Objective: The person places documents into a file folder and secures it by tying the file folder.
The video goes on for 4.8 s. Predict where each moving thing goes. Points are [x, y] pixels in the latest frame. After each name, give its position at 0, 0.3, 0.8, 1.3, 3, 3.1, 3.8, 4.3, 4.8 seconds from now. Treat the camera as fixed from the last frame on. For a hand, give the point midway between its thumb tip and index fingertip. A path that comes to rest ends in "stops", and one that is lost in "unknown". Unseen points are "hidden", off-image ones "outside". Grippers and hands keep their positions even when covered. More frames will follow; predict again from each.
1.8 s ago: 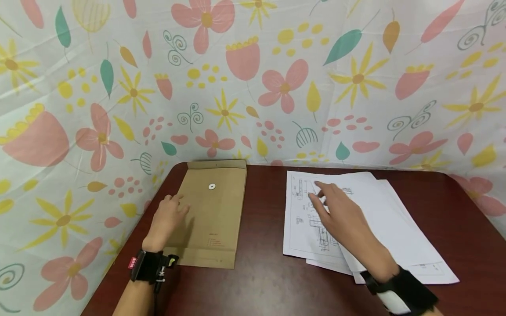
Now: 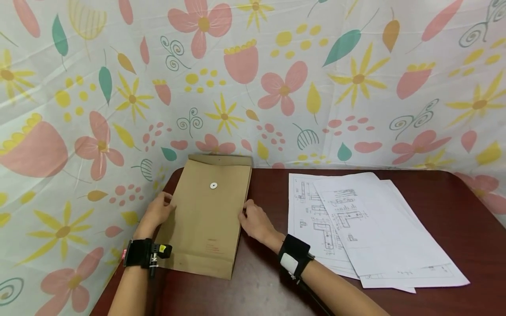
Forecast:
brown string-tie file envelope: [206, 214] [206, 207] [218, 208] [251, 176] [239, 136] [237, 141] [241, 162] [252, 165] [241, 165]
left hand: [180, 201] [178, 193] [189, 183] [170, 181] [183, 181] [179, 183] [186, 190] [190, 195] [263, 182]
right hand: [249, 209] [252, 202] [261, 201] [288, 187] [297, 210] [318, 215] [321, 179] [329, 182] [305, 177]

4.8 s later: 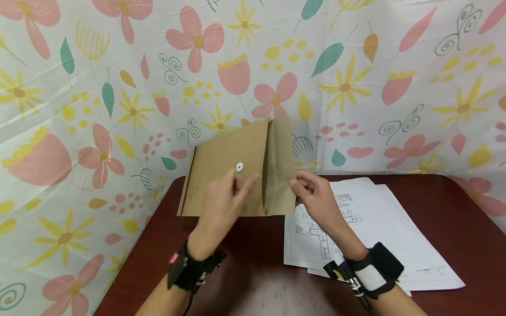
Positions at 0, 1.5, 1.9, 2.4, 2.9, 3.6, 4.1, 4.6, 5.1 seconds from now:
brown string-tie file envelope: [236, 170] [218, 214] [215, 216] [212, 220] stops
white sheet with small technical drawing: [367, 226] [367, 226] [367, 226] [367, 226] [367, 226] [362, 225] [363, 219] [353, 205] [322, 200]
left hand: [254, 186] [259, 220] [280, 215] [327, 223] [335, 225] [335, 220] [335, 213] [323, 200] [295, 199]
right hand: [295, 180] [285, 228] [324, 202] [415, 204] [406, 234] [405, 230] [411, 219] [402, 197] [368, 183]

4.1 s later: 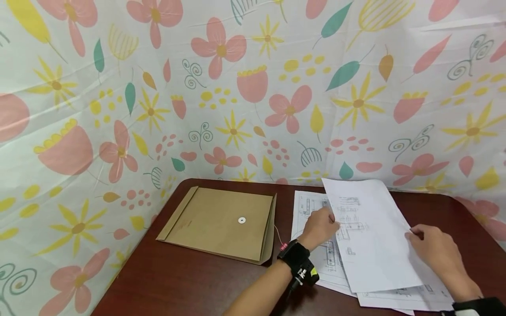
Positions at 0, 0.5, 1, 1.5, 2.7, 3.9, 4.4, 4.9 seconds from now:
white sheet with small technical drawing: [370, 232] [363, 216] [333, 209] [323, 212] [325, 225] [318, 220] [331, 223] [353, 213]
left hand: [343, 224] [333, 210] [306, 206] [271, 202] [263, 217] [255, 217] [261, 218] [278, 245]
right hand: [418, 234] [411, 211] [378, 196] [369, 188] [364, 194] [385, 192] [397, 195] [426, 194]

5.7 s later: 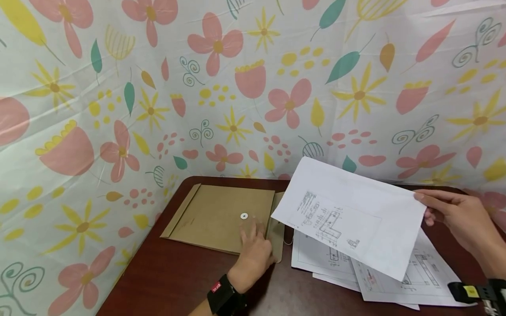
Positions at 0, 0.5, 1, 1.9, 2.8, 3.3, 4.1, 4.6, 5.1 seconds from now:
white sheet with small technical drawing: [352, 214] [339, 226] [325, 231] [317, 229] [295, 220] [287, 220] [281, 221] stops
left hand: [280, 256] [277, 239] [279, 235] [276, 240] [278, 240] stops
right hand: [424, 194] [403, 205] [383, 206] [371, 202] [344, 195] [326, 192] [304, 190] [297, 192] [293, 192]

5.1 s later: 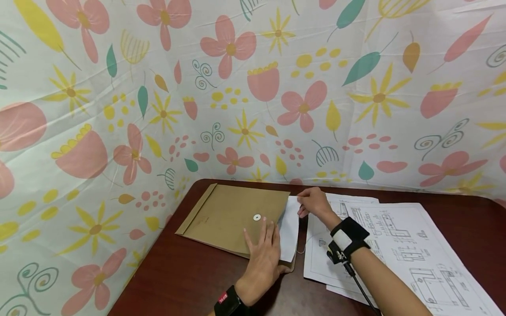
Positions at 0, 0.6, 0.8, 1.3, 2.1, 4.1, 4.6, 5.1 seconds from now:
white sheet with large technical drawings and red stamp: [414, 255] [414, 255] [414, 255] [414, 255] [414, 255] [412, 255] [411, 253] [405, 242]
left hand: [292, 248] [293, 247] [292, 248] [292, 248] [306, 247] [371, 248] [369, 246] [363, 235]
right hand: [305, 197] [298, 196] [299, 196] [298, 197] [338, 194] unknown

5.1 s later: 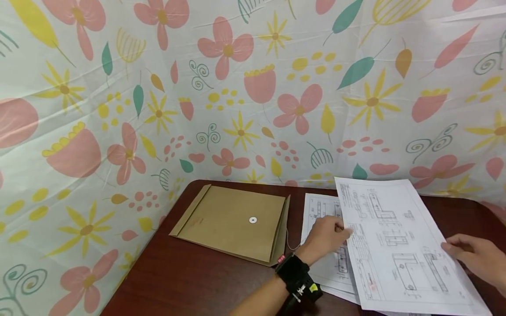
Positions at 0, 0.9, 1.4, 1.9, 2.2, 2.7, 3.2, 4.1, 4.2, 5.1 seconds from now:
white sheet with large technical drawings and red stamp: [398, 241] [351, 219] [338, 214] [342, 221] [343, 228] [344, 236] [345, 236] [322, 196] [322, 195] [349, 199]
left hand: [357, 235] [313, 217] [301, 218] [281, 207] [273, 202] [282, 222] [280, 226] [268, 213] [269, 212] [273, 221]

